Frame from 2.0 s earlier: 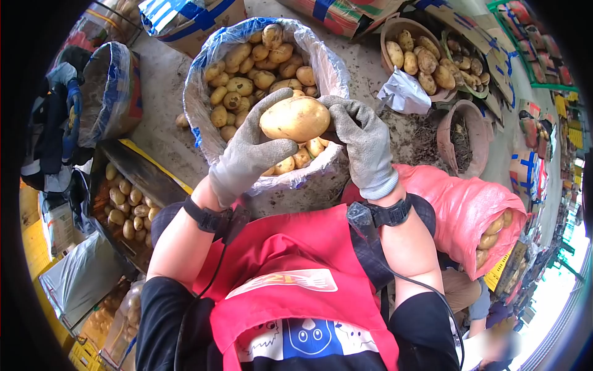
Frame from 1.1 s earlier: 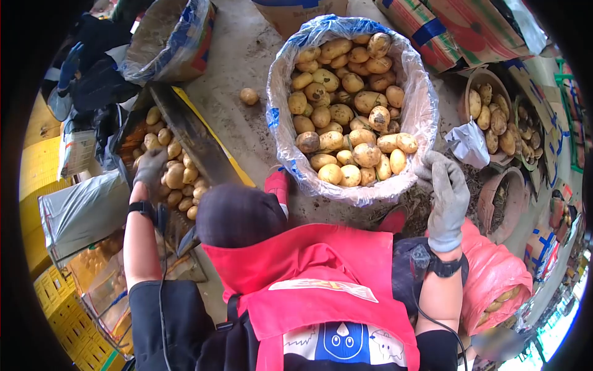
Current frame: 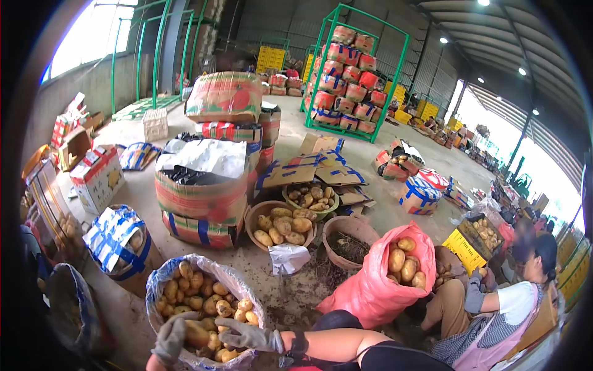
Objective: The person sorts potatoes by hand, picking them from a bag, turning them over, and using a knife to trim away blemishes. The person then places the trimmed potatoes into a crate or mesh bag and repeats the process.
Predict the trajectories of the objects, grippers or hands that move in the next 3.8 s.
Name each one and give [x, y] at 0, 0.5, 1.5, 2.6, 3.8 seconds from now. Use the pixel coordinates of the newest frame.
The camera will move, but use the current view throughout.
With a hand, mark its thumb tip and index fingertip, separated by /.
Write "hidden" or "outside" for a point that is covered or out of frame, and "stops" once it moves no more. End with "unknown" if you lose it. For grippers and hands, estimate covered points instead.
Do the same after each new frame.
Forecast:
round tan potato: [196, 334] [254, 346] [249, 335] [274, 351] [243, 328]
left hand: [180, 319]/[193, 316] [255, 342]/[240, 323] [229, 322]/[241, 315] [255, 343]/[255, 329] [254, 336]/[231, 314]
right hand: [221, 338]/[216, 321] [257, 336]/[254, 332] [340, 147]/[333, 143] [254, 335]/[257, 329] [258, 311]/[252, 314]

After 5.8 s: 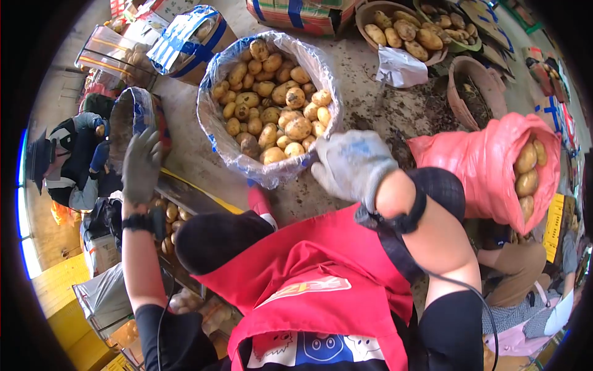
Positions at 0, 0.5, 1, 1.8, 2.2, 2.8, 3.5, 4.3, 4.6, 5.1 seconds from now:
smooth yellow potato: hidden hidden [280, 69] [273, 127] [273, 121] [159, 151] hidden hidden hidden hidden
smooth oval yellow potato: hidden hidden hidden hidden hidden hidden hidden [296, 73] [287, 80] [275, 144]
left hand: [152, 148]/[154, 134] [290, 65]/[268, 57] [284, 69]/[273, 61] [277, 150]/[277, 122] [288, 143]/[272, 96] [173, 169]/[163, 133] [161, 154]/[168, 142] [304, 78]/[291, 64] [287, 70]/[293, 76] [247, 120]/[263, 120]
right hand: [316, 167]/[330, 156] [324, 130]/[329, 110] [326, 131]/[331, 110] [281, 145]/[284, 110] [296, 101]/[292, 97] [306, 127]/[305, 110] [306, 177]/[316, 163] [324, 130]/[327, 120] [311, 132]/[324, 102] [293, 130]/[277, 130]

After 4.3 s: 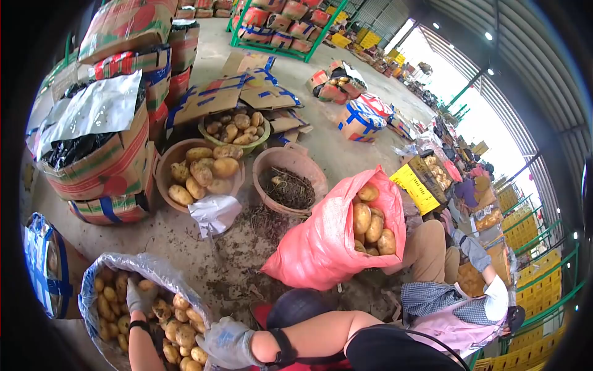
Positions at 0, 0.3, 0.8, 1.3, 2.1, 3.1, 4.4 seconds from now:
smooth oval yellow potato: [145, 286] [160, 331] outside outside outside hidden hidden
large round potato with dirt patches: [185, 336] [185, 336] [185, 336] [185, 336] [185, 336] [185, 336] [196, 358]
left hand: [154, 289]/[136, 278] [155, 329]/[157, 320] outside outside outside unknown
right hand: [216, 351]/[209, 340] [213, 364]/[199, 336] outside outside/[206, 361] [217, 369]/[204, 365] outside/[232, 369] outside/[207, 357]

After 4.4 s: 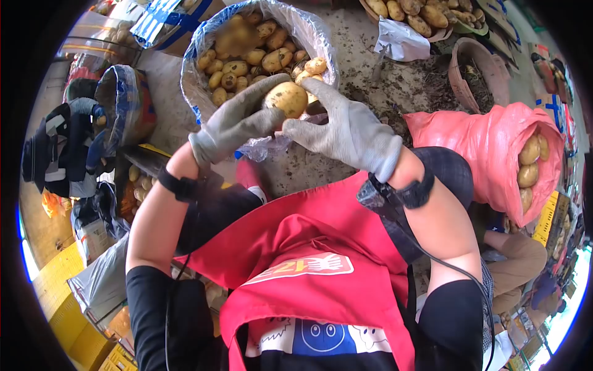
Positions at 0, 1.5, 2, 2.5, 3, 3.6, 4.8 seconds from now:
large round potato with dirt patches: [285, 100] [281, 107] [301, 116] [273, 103] [258, 127] [272, 109] [271, 104]
small knife: [378, 67] [378, 67] hidden hidden hidden hidden [291, 78]
left hand: [278, 113]/[290, 80] [289, 136]/[274, 81] [305, 147]/[292, 90] [274, 119]/[273, 85] [246, 101]/[274, 104] [267, 84]/[289, 96] [284, 123]/[274, 85]
right hand: [294, 126]/[305, 90] [294, 118]/[298, 83] [326, 84]/[314, 84] [358, 48]/[356, 43] [373, 59]/[377, 57] [357, 55]/[356, 54] [296, 100]/[304, 104]

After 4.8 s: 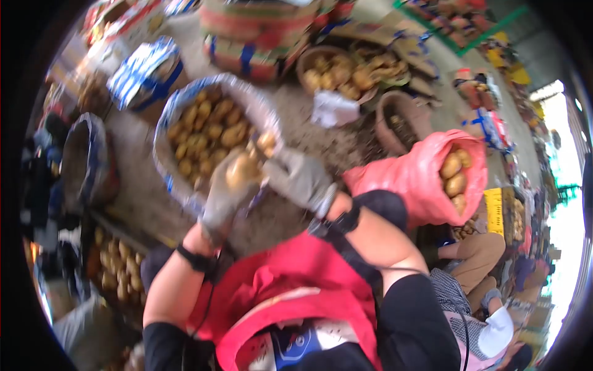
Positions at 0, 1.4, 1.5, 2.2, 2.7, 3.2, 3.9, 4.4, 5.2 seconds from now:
large round potato with dirt patches: [244, 172] [245, 172] [240, 171] [241, 178] [122, 270] hidden hidden hidden hidden
oval potato with dark blemishes: hidden hidden hidden hidden [264, 183] [261, 157] [284, 171] [263, 180] [255, 181]
small knife: [258, 151] [255, 164] [255, 165] [281, 137] [308, 121] [310, 121] [280, 146] [246, 192] [258, 167]
left hand: [258, 183]/[246, 156] [250, 181]/[239, 149] [247, 179]/[236, 148] [227, 165]/[250, 165] [126, 271]/[120, 264] [247, 168]/[237, 153] [248, 171]/[253, 158] [238, 163]/[263, 162] [235, 166]/[244, 163]
right hand: [269, 165]/[272, 169] [258, 192]/[267, 190] [262, 178]/[273, 177] [284, 151]/[290, 154] [308, 144]/[308, 143] [309, 138]/[310, 132] [289, 157]/[294, 160] [255, 199]/[269, 199] [264, 176]/[276, 179]

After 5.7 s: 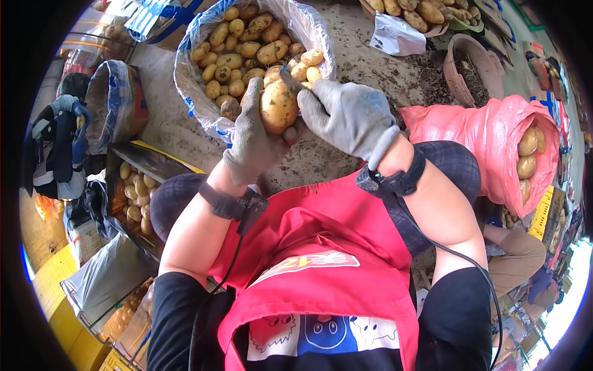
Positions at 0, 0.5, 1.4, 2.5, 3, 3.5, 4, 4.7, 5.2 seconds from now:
oval potato with dark blemishes: [278, 106] [265, 105] [252, 106] [126, 223] hidden hidden hidden hidden hidden
oblong speckled potato: hidden hidden hidden [278, 81] [278, 81] [275, 74] [276, 101] [189, 59] hidden
small knife: [292, 83] [287, 90] [284, 78] [353, 98] [352, 79] [351, 61] hidden hidden hidden
left hand: [256, 80]/[294, 84] [243, 75]/[293, 79] [237, 83]/[278, 80] [135, 209]/[133, 209] [251, 66]/[249, 66] [276, 86]/[266, 71] [283, 129]/[269, 76] [178, 58]/[180, 35] [136, 200]/[138, 191]
right hand: [301, 100]/[315, 99] [296, 105]/[316, 106] [289, 95]/[310, 98] [353, 106]/[367, 96] [387, 85]/[383, 80] [364, 69]/[374, 61] [300, 114]/[293, 76] [349, 36]/[336, 29] [385, 39]/[366, 31]

